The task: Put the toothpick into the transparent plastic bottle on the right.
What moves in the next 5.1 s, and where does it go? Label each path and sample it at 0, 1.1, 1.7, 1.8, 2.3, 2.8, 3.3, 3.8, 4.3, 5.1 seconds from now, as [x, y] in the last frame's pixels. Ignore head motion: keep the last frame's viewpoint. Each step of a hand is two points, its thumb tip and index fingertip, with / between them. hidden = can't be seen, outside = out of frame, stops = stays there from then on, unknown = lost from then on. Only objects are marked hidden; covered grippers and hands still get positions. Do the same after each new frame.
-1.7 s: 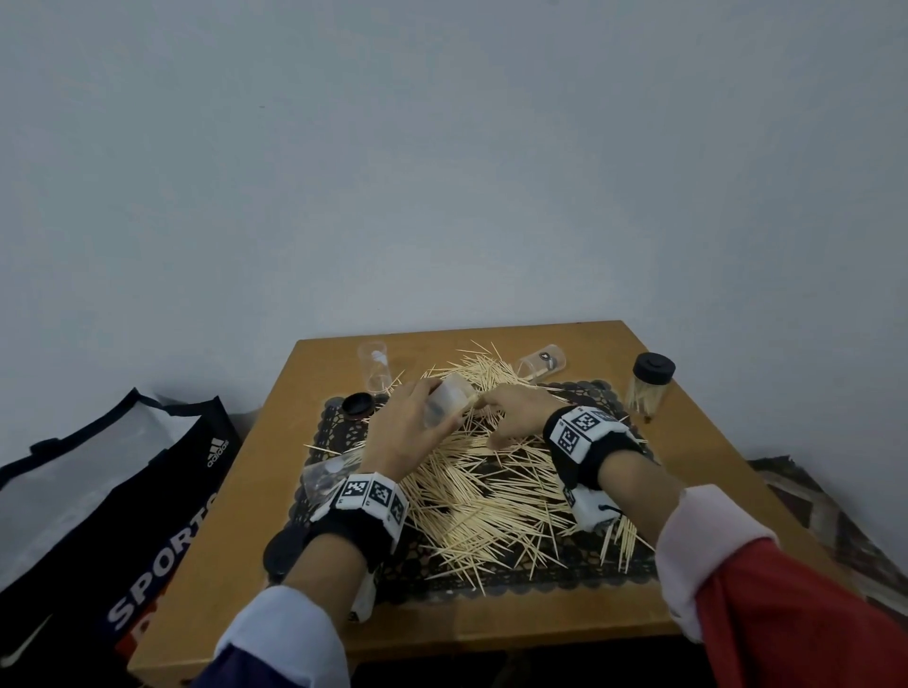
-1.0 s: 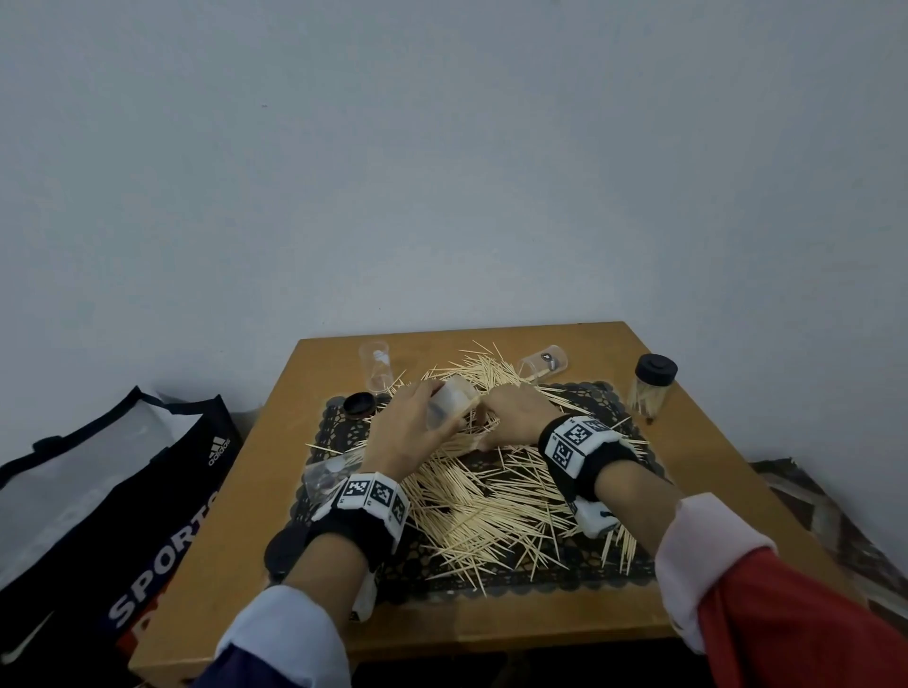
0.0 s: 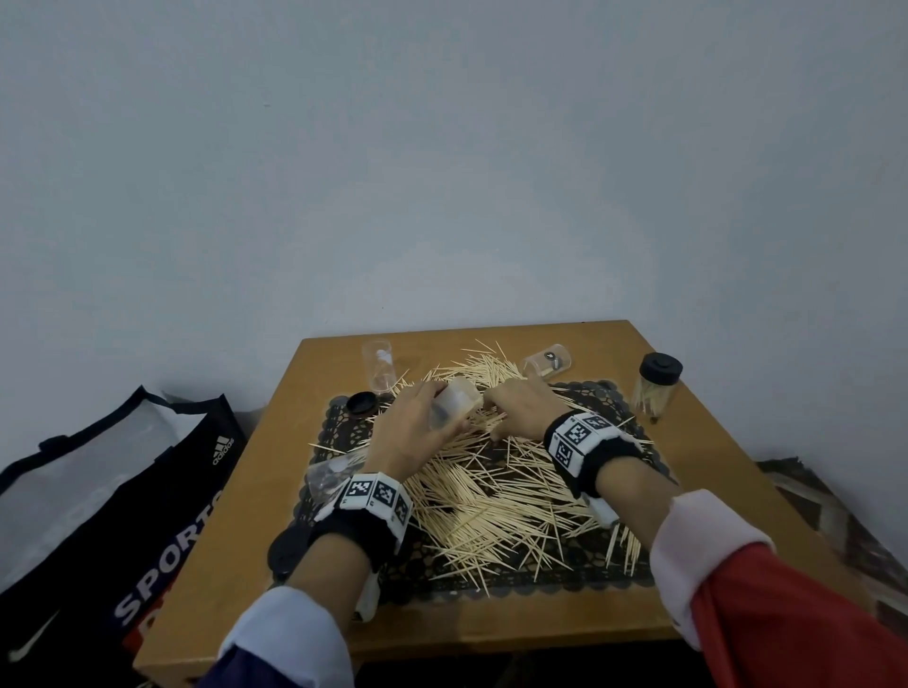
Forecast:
bunch of wooden toothpicks: hidden [494, 400] [496, 383] [499, 370] [512, 327] [499, 332] [485, 344] [474, 369] [465, 386] hidden
right hand: [488, 432]/[488, 404] [504, 395]/[508, 394] [505, 395]/[504, 392] [501, 380]/[499, 379] [501, 330]/[492, 334] [491, 331]/[484, 337] [476, 341]/[467, 344] [473, 348]/[469, 356] [477, 356]/[486, 345] [477, 337]/[468, 337]

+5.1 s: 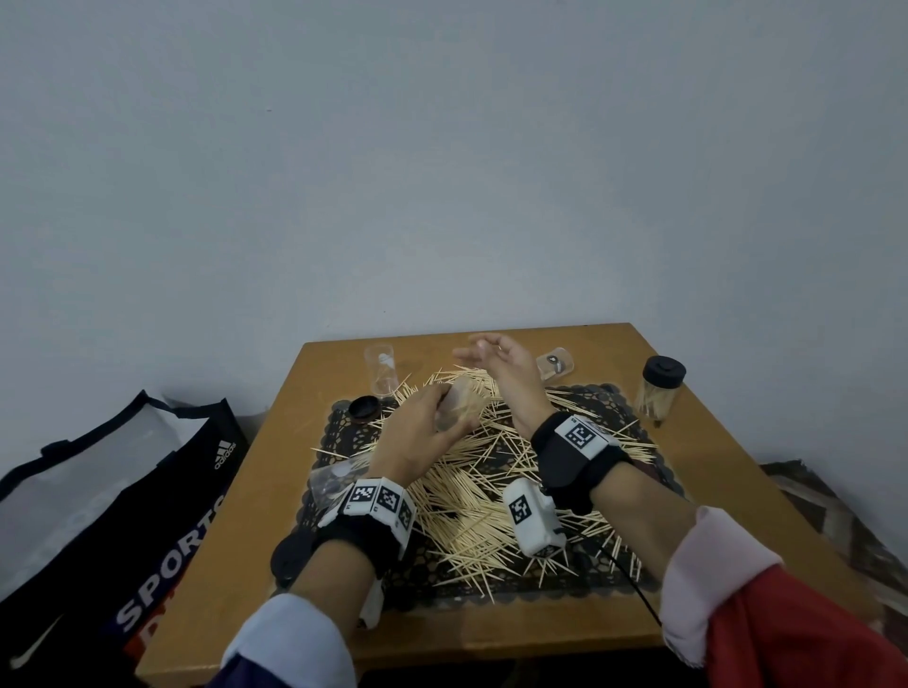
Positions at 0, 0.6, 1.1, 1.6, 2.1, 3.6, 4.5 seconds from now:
left hand: [482, 417]/[455, 395] [470, 404]/[445, 370] [464, 410]/[445, 376] [459, 433]/[447, 376] [467, 419]/[448, 381] [470, 429]/[450, 390] [474, 432]/[452, 392]
right hand: [480, 341]/[470, 341] [473, 351]/[459, 346] [452, 381]/[450, 372] [479, 422]/[466, 385] [500, 392]/[505, 379] [517, 441]/[525, 419] [508, 439]/[530, 422]

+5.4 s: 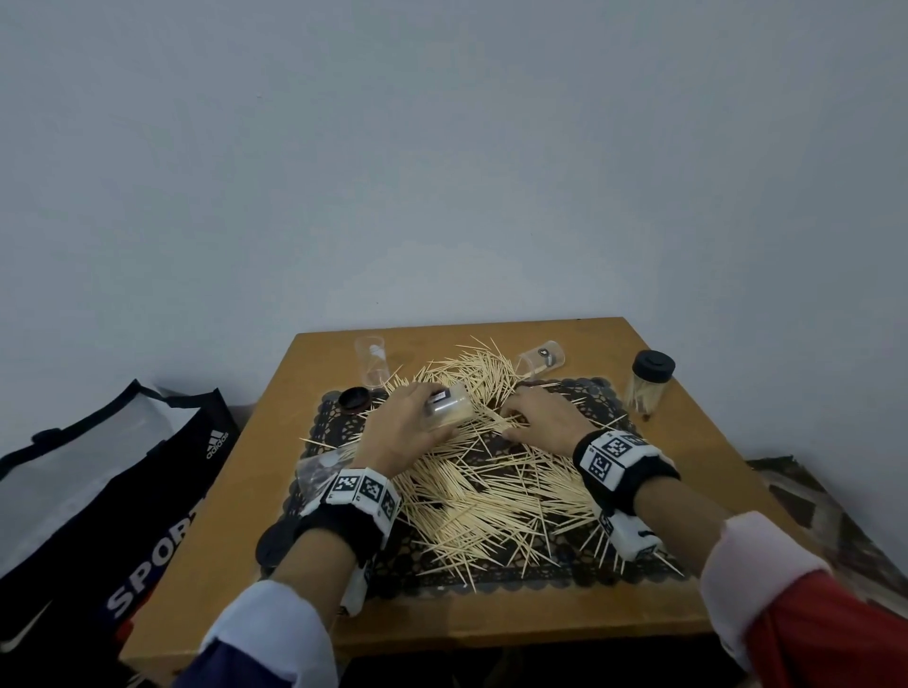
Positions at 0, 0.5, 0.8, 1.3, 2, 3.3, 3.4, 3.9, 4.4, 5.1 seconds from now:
bunch of wooden toothpicks: [494, 421] [496, 423] [497, 424] [496, 422] [496, 389] [483, 414] [484, 414] [483, 414] [480, 413] [474, 413]
left hand: [461, 425]/[442, 384] [462, 428]/[443, 386] [463, 429]/[443, 388] [463, 431]/[443, 391] [454, 421]/[435, 384] [477, 439]/[464, 400] [478, 440]/[464, 400] [478, 440]/[466, 403] [478, 440]/[465, 403] [477, 431]/[459, 401]
right hand: [497, 431]/[500, 407] [501, 429]/[501, 417] [508, 425]/[507, 416] [508, 421]/[513, 418] [525, 397]/[510, 391] [498, 406]/[485, 405] [502, 406]/[485, 404] [503, 407]/[484, 403] [515, 402]/[480, 389] [510, 402]/[481, 398]

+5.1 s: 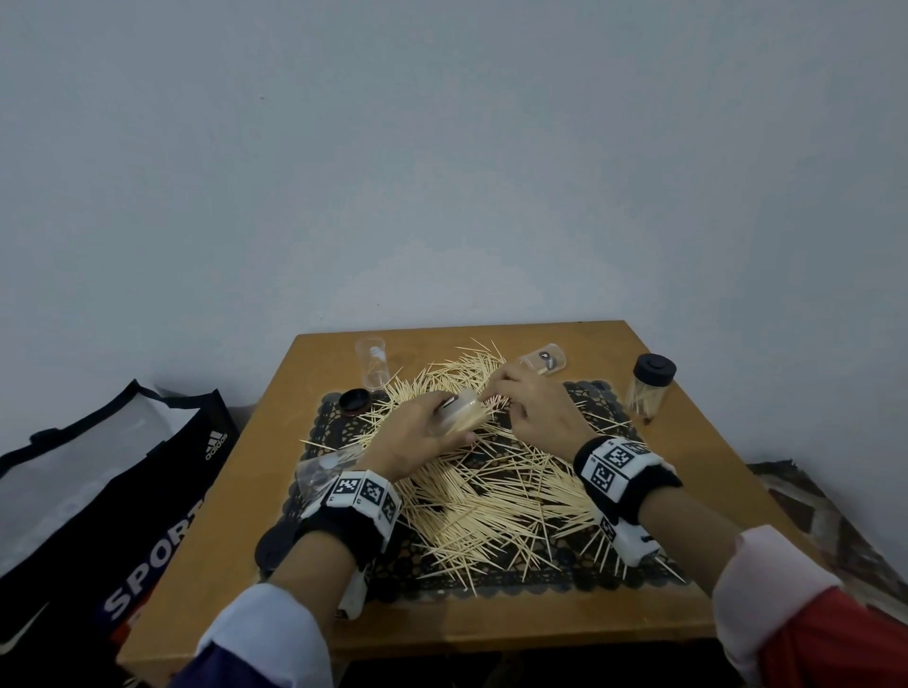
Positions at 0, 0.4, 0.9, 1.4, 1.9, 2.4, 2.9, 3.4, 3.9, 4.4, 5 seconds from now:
right hand: [511, 405]/[482, 401] [492, 406]/[482, 404] [496, 408]/[485, 410] [494, 405]/[486, 399] [487, 401]/[494, 402] [507, 399]/[493, 384] [514, 442]/[499, 447] [512, 543]/[478, 452] [506, 477]/[486, 436] [505, 459]/[501, 438] [509, 436]/[506, 434]

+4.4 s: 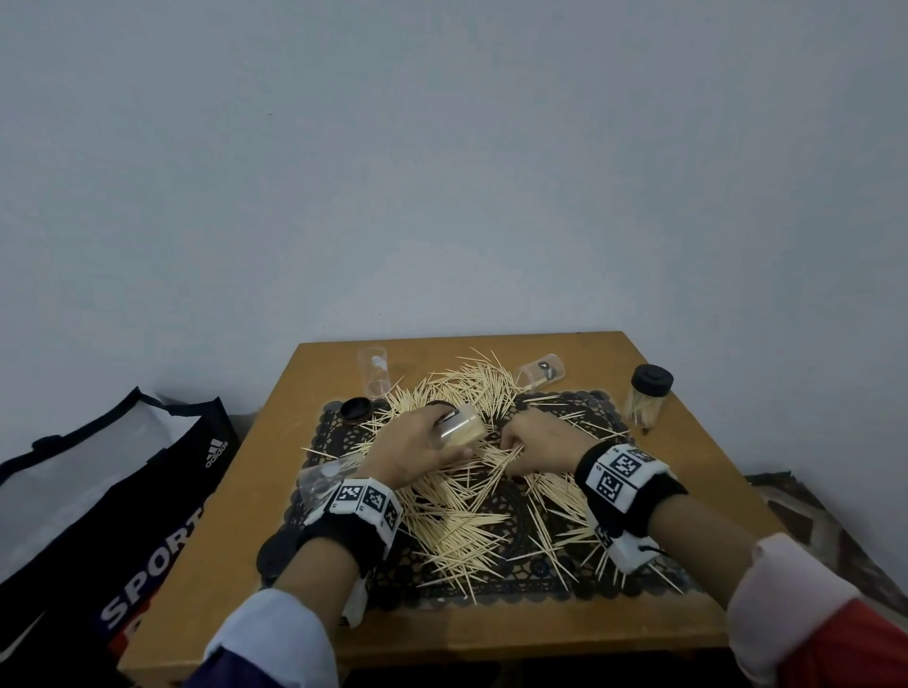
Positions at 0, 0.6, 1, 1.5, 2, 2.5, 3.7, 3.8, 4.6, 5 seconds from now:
small transparent plastic bottle with label: [460, 427] [459, 426] [451, 411] stops
bunch of wooden toothpicks: [501, 455] [495, 446] [495, 419] [491, 406] [492, 391] [502, 362] [467, 405] [464, 407] stops
left hand: [477, 447]/[457, 418] [476, 447]/[455, 415] [469, 428]/[444, 393] [469, 428]/[443, 393] [470, 429]/[444, 392] [480, 440]/[454, 402] [478, 427]/[455, 405] stops
right hand: [505, 468]/[501, 447] [509, 445]/[506, 443] [497, 422]/[497, 421] [492, 414]/[491, 420] [488, 384]/[483, 385] [500, 346]/[490, 350] [471, 383]/[454, 377] [466, 382]/[450, 376] [478, 400]/[481, 385] [478, 393]/[474, 381]

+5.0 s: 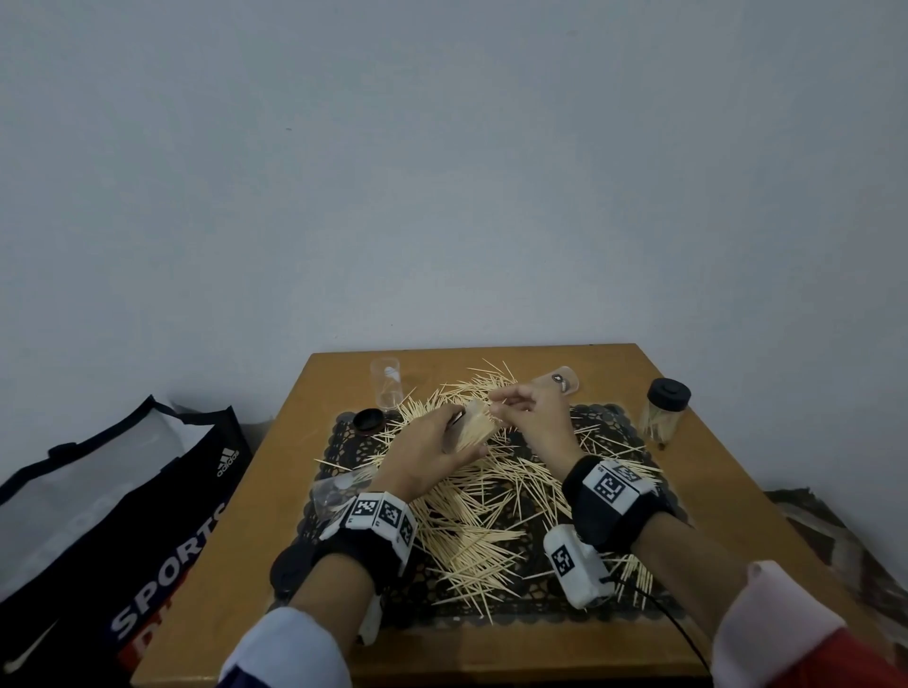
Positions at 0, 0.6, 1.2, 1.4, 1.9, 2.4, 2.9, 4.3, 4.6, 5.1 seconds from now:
small transparent plastic bottle with label: [471, 426] [464, 421] [471, 406] [471, 415] [465, 424] [465, 426] [463, 428] [469, 428] stops
bunch of wooden toothpicks: hidden hidden hidden hidden hidden hidden [496, 456] [490, 423] [480, 433] [477, 441]
left hand: [492, 446]/[468, 413] [482, 434]/[458, 410] [474, 443]/[455, 383] [470, 447]/[456, 386] [478, 450]/[467, 405] [477, 452]/[462, 407] [478, 450]/[460, 407] [488, 451]/[468, 409] [489, 454]/[471, 414] [492, 456]/[475, 417]
right hand: [493, 406]/[489, 394] [486, 402]/[486, 377] [485, 428]/[490, 392] [487, 443]/[489, 398] [479, 426]/[479, 404] [500, 480]/[503, 448] [505, 455]/[507, 453] [495, 420]/[483, 402] [494, 420]/[487, 419] [490, 419]/[483, 417]

